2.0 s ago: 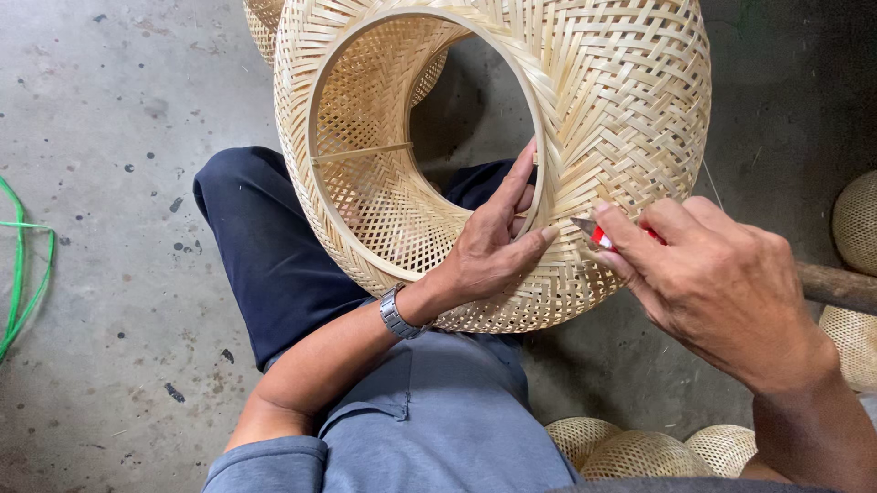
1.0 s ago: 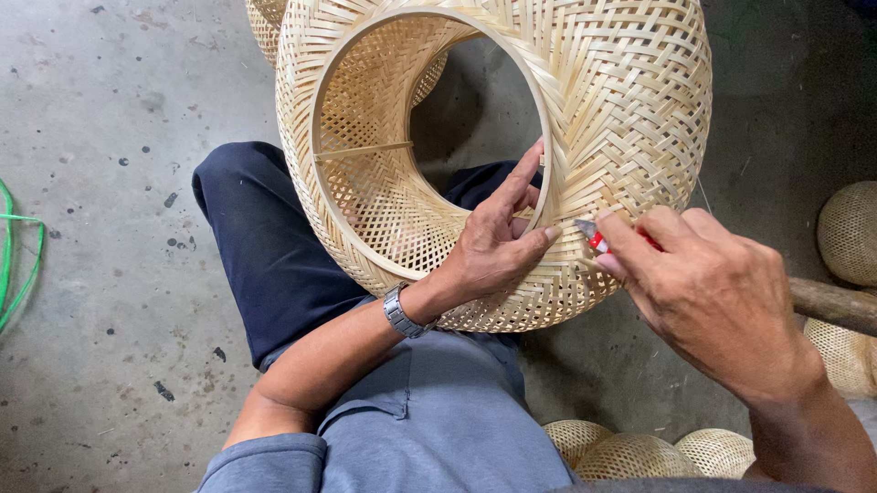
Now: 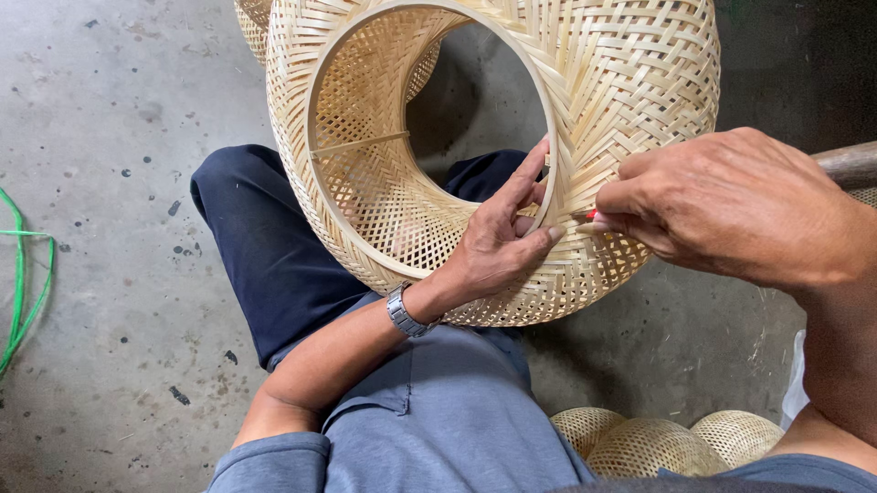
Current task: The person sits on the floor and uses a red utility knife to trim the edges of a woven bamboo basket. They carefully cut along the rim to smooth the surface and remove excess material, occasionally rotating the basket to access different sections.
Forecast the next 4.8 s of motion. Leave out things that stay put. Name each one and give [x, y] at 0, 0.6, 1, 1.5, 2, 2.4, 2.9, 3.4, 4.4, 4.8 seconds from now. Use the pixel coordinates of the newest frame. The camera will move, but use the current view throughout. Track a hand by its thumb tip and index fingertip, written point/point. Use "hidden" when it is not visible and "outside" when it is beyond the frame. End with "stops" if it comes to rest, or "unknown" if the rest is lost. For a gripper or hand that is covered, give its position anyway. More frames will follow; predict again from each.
round woven bamboo basket: [493, 116] [496, 126] [495, 130] [474, 91] [472, 92] [471, 103] [480, 112] [484, 114] [480, 125] [464, 103]
knife with red band and wooden handle: [733, 189] [787, 206] [728, 233] [677, 277] [614, 272] [607, 274] [610, 255] [611, 263] hidden hidden
left hand: [554, 232]/[545, 140] [552, 219]/[541, 135] [564, 221]/[531, 129] [558, 244]/[537, 162] [549, 263]/[549, 205] [550, 265]/[549, 207] [539, 286]/[545, 227] [473, 102]/[511, 106] [494, 92]/[519, 108] [527, 132]/[539, 131]
right hand: [599, 235]/[644, 218] [716, 173]/[725, 139] [684, 207]/[702, 168] [633, 230]/[663, 203] [540, 227]/[574, 224] [539, 232]/[570, 224] [549, 212]/[575, 196] [545, 215]/[573, 206] [636, 251]/[644, 218] [613, 249]/[629, 209]

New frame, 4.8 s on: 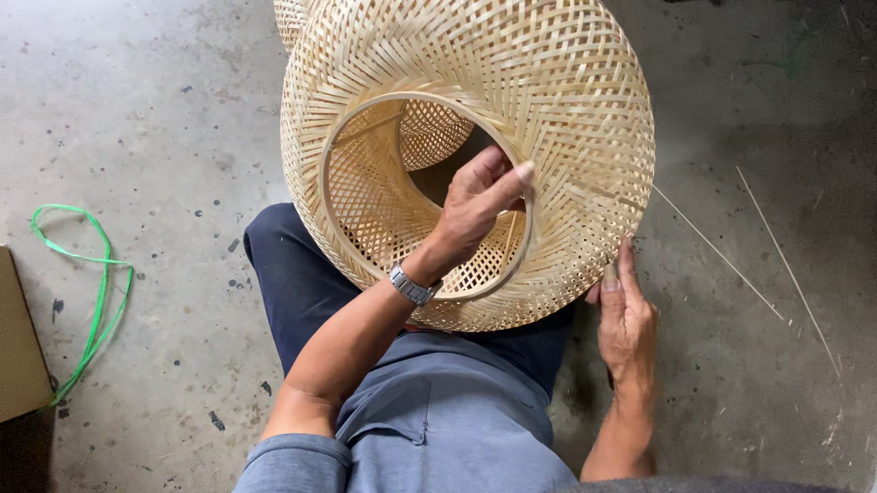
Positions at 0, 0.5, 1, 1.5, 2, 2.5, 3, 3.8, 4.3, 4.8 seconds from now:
round woven bamboo basket: [469, 148] [470, 138] [470, 139] [485, 143] [521, 136] [580, 165] [656, 129] [402, 162] stops
knife with red band and wooden handle: hidden [605, 341] [599, 344] [595, 356] [545, 355] [512, 367] [512, 334] hidden hidden hidden
left hand: [519, 168]/[532, 168] [538, 186]/[546, 176] [543, 187]/[553, 171] [558, 188]/[564, 183] [556, 174]/[570, 162] [563, 189]/[581, 178] [463, 173]/[510, 176] [295, 203]/[332, 180] [203, 209]/[236, 184] [207, 205]/[231, 180]
right hand: [612, 275]/[627, 239] [611, 280]/[628, 247] [605, 282]/[628, 247] [615, 300]/[593, 297] [556, 305]/[538, 309] [552, 282]/[536, 288] [608, 250]/[581, 240] [610, 201]/[570, 184] [602, 176]/[555, 156] [577, 169]/[528, 149]

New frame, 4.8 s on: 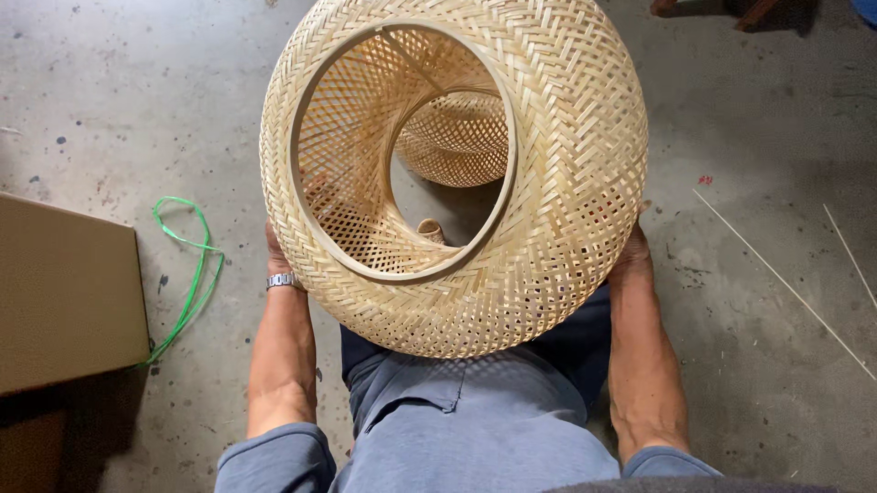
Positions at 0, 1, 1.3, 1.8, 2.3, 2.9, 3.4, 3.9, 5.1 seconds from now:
round woven bamboo basket: [455, 157] [469, 140] [470, 135] [451, 143] [485, 163] [487, 169] [471, 152] [470, 150] [480, 158]
knife with red band and wooden handle: hidden hidden hidden [654, 274] [620, 268] [620, 285] [620, 301] [613, 301] [589, 280]
left hand: [283, 194]/[306, 175] [507, 205]/[502, 201] [529, 206]/[540, 173] [542, 194]/[546, 158] [532, 201]/[536, 170] [527, 201]/[537, 173] [531, 204]/[534, 173] [529, 202]/[535, 169] [528, 186]/[537, 173]
right hand: [627, 170]/[578, 152] [641, 195]/[593, 153] [648, 156]/[611, 143] [675, 227]/[662, 203] [601, 242]/[611, 224] [595, 257]/[605, 240] [567, 258]/[575, 238] [568, 250]/[577, 231] [545, 252]/[558, 212]

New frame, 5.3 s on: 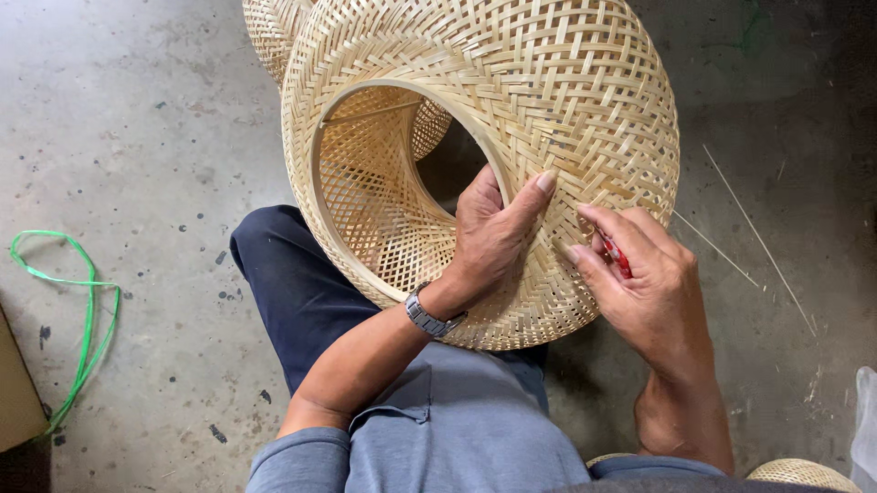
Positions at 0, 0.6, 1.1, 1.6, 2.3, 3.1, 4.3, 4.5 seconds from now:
knife with red band and wooden handle: [633, 278] [642, 275] [689, 289] [686, 286] [664, 280] [641, 262] [705, 279] [704, 276]
left hand: [541, 180]/[548, 162] [529, 176]/[537, 147] [542, 176]/[549, 152] [548, 181]/[550, 154] [543, 179]/[545, 155] [546, 182]/[548, 163] [552, 175]/[551, 141] [552, 175]/[551, 140]
right hand: [573, 251]/[583, 208] [588, 248]/[595, 205] [610, 239]/[625, 218] [599, 237]/[613, 218] [591, 229]/[607, 207] [580, 228]/[591, 190] [606, 227]/[621, 207] [607, 224]/[625, 212]

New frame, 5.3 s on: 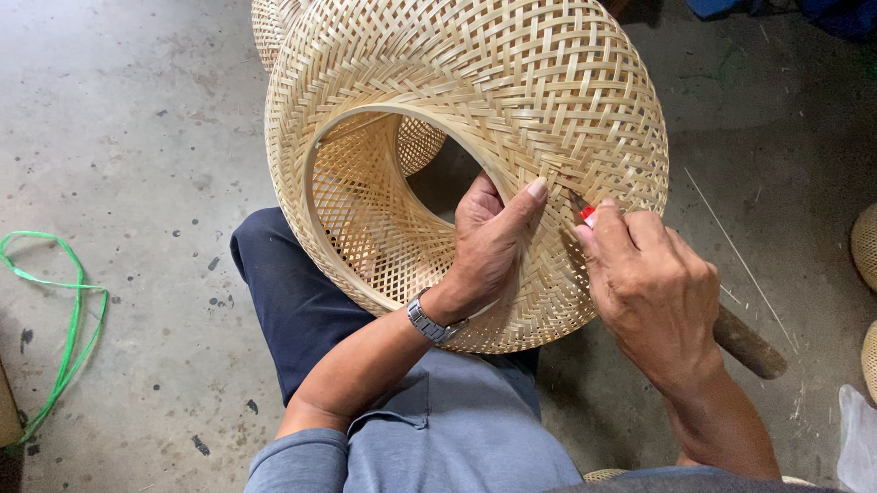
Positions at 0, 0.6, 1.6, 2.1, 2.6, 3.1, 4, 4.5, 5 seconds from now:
knife with red band and wooden handle: [669, 281] [680, 282] [679, 275] [680, 279] [677, 273] [682, 270] [641, 248] stops
right hand: [580, 234]/[601, 210] [588, 243]/[600, 214] [591, 230]/[598, 208] [596, 234]/[603, 208] [586, 230]/[591, 209] [590, 220]/[594, 197] [574, 209]/[579, 174] stops

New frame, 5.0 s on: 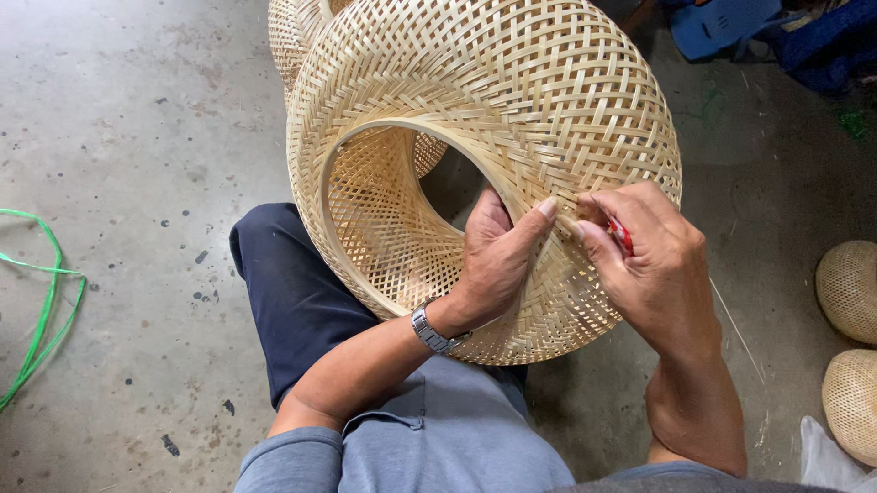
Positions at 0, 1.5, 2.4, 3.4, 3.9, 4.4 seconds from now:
round woven bamboo basket: [484, 171] [479, 163] [475, 163] [464, 161] [458, 158] [455, 156]
knife with red band and wooden handle: [641, 267] [614, 281] [653, 290] [671, 296] [645, 205] [683, 214]
left hand: [546, 204]/[544, 171] [507, 210]/[529, 190] [530, 235]/[535, 184] [530, 238]/[540, 197] [528, 246]/[541, 205] [526, 243]/[536, 199]
right hand: [579, 223]/[587, 197] [581, 257]/[622, 221] [568, 268]/[587, 239] [576, 254]/[587, 256] [548, 239]/[565, 244] [568, 234]/[593, 231]

